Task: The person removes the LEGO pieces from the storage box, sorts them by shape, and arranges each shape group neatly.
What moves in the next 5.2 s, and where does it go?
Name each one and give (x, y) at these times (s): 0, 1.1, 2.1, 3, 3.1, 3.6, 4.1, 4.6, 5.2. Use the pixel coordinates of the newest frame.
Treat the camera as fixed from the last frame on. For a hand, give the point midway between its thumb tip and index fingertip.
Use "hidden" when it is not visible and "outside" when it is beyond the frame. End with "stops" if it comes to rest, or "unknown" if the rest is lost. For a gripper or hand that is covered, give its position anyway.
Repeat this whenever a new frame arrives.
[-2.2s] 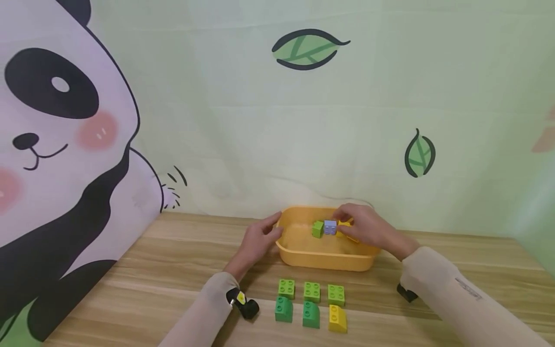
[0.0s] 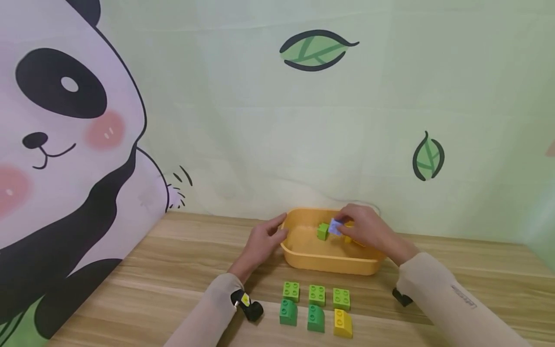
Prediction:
light blue square brick: (336, 227) (357, 260) (363, 286) (368, 300) stops
right hand: (328, 222) (349, 252) (351, 275) (355, 287) (355, 287) (354, 285) (353, 289) (358, 279) (343, 239)

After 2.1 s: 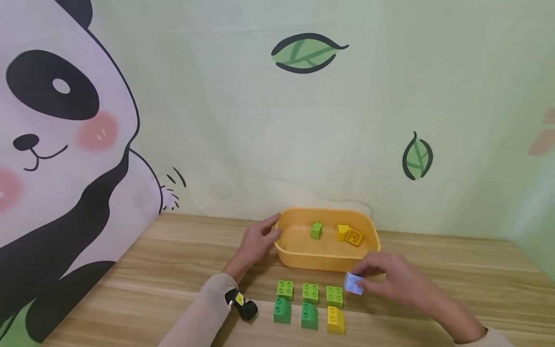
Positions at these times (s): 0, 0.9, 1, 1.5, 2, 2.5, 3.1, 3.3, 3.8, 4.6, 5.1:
light blue square brick: (355, 283) (360, 297) stops
right hand: (343, 273) (348, 285) (347, 285) (346, 283) (346, 287) (350, 277) (335, 238) (330, 230) (322, 221) (313, 221) (309, 226)

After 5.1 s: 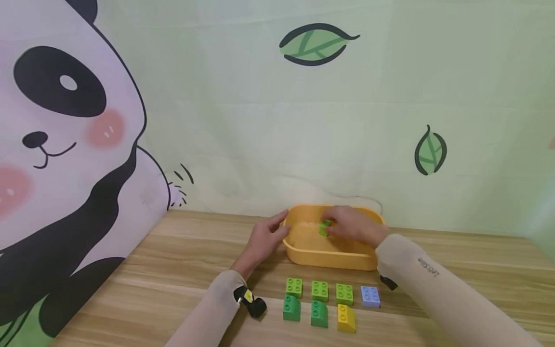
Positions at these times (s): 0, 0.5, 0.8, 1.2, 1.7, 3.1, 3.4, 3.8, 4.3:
lime green square brick: (324, 228) (328, 229) (333, 227) (338, 228) (350, 242) (383, 274) (388, 281) (391, 289) (391, 296)
right hand: (317, 223) (320, 221) (324, 221) (331, 224) (343, 237) (372, 266) (377, 274) (379, 282) (379, 286)

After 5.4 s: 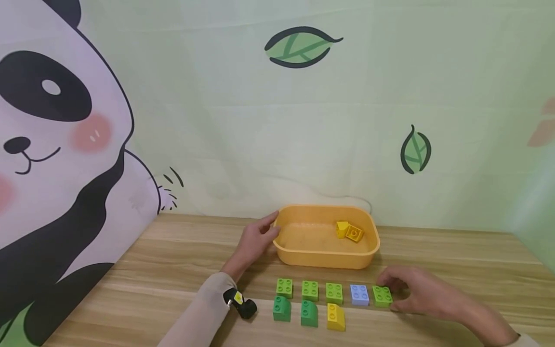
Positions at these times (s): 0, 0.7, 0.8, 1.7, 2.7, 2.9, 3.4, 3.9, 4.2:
right hand: (371, 287) (370, 266) (368, 259) (347, 224) (334, 223) (334, 223) stops

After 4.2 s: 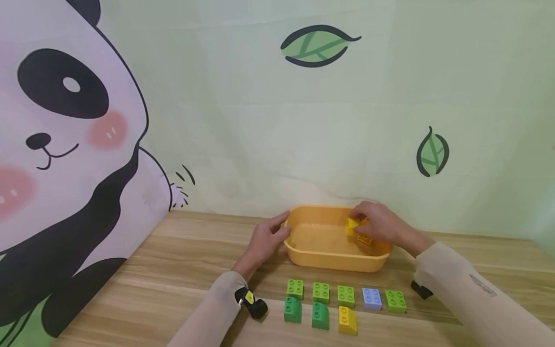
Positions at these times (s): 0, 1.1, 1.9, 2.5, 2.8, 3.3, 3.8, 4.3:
yellow sloped brick: (353, 227) (363, 239) (374, 266) (382, 288) (384, 293) (387, 307) (388, 321) (389, 329)
right hand: (342, 221) (354, 234) (365, 259) (369, 280) (370, 285) (373, 297) (373, 310) (372, 315)

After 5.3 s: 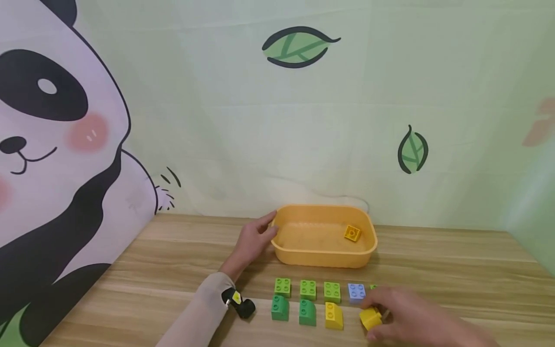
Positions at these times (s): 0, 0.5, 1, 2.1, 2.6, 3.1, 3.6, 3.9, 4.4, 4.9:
right hand: (352, 313) (346, 317) (346, 315) (352, 307) (352, 307) (351, 307) (352, 304) (358, 289) (359, 251) (351, 231)

